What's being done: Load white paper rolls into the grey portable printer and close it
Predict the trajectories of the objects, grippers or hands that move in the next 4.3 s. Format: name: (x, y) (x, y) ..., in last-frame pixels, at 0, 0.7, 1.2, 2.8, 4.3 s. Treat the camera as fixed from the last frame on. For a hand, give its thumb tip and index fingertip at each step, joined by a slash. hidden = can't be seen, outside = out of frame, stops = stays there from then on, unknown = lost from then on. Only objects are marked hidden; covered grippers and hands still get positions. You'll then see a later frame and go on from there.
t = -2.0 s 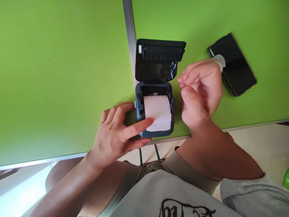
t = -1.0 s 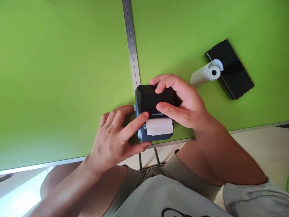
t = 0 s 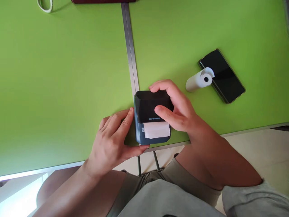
grey portable printer with black lid: (153, 117) (153, 116) (153, 114) (153, 110) (154, 109)
thin white paper roll with wide black core: (157, 130) (157, 130) (157, 130) (180, 96) (178, 93)
left hand: (148, 143)/(138, 107) (148, 142)/(137, 107) (151, 147)/(137, 107) (150, 89)/(142, 79) (137, 90)/(135, 87)
right hand: (153, 110)/(150, 93) (154, 125)/(150, 88) (168, 89)/(170, 89) (167, 101)/(170, 93) (172, 100)/(174, 80)

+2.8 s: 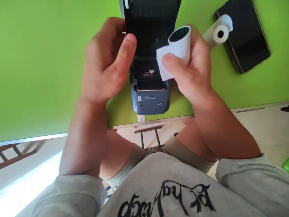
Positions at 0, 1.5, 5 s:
thin white paper roll with wide black core: (178, 48) (178, 55) (181, 52)
white paper roll with narrow core: (217, 35) (217, 35) (211, 34)
left hand: (140, 36)/(136, 37) (131, 55)/(129, 51) unknown
right hand: (161, 57)/(169, 53) (173, 68)/(175, 39) (194, 50)/(202, 25)

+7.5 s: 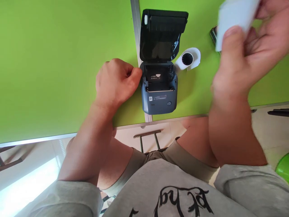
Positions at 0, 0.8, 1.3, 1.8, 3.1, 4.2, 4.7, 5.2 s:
white paper roll with narrow core: (237, 18) (161, 69) (160, 75) (159, 83) (155, 76) (157, 78) stops
left hand: (133, 74)/(121, 80) (134, 72)/(123, 76) (134, 73)/(123, 78) (143, 49)/(136, 29) unknown
right hand: (220, 41)/(241, 0) (162, 78)/(167, 79) (171, 76)/(170, 78) (169, 96)/(171, 102) (163, 69)/(158, 74) (154, 74)/(160, 79) (154, 77)/(155, 73) (155, 80)/(155, 85)

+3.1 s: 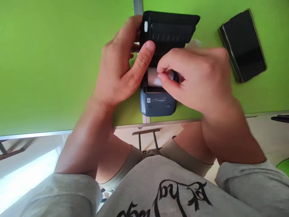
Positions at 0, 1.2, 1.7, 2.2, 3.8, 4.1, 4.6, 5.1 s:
white paper roll with narrow core: (156, 77) (159, 79) (160, 81) (159, 81) (158, 84) (159, 85) (160, 95) (160, 103)
right hand: (164, 70)/(159, 74) (155, 74)/(162, 79) (155, 78)/(156, 73) (156, 81)/(156, 86) (172, 93)/(170, 104) (166, 110)/(166, 115) unknown

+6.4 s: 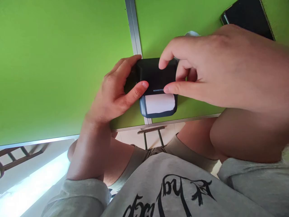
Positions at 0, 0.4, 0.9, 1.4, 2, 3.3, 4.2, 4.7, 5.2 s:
white paper roll with narrow core: (160, 104) (160, 104) (160, 104) (160, 104) (160, 104) (160, 104) (157, 86) (231, 41) hidden
left hand: (154, 86)/(147, 60) (152, 85)/(146, 61) (153, 87)/(149, 53) (165, 120)/(139, 68) (163, 122)/(139, 77) (164, 120)/(141, 80) (164, 122)/(143, 77) (165, 122)/(143, 76) (164, 123)/(143, 74)
right hand: (168, 82)/(160, 70) (160, 84)/(155, 71) (161, 75)/(150, 60) (164, 74)/(149, 61) (157, 89)/(152, 68) (168, 85)/(157, 69) (160, 74)/(151, 72) (201, 31)/(208, 6) unknown

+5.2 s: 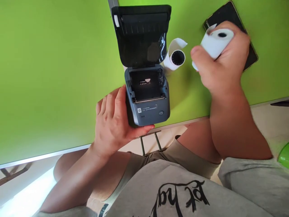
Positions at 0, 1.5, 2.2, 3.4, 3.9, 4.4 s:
thin white paper roll with wide black core: (175, 58) (174, 72) (176, 64) hidden (180, 69) (150, 74)

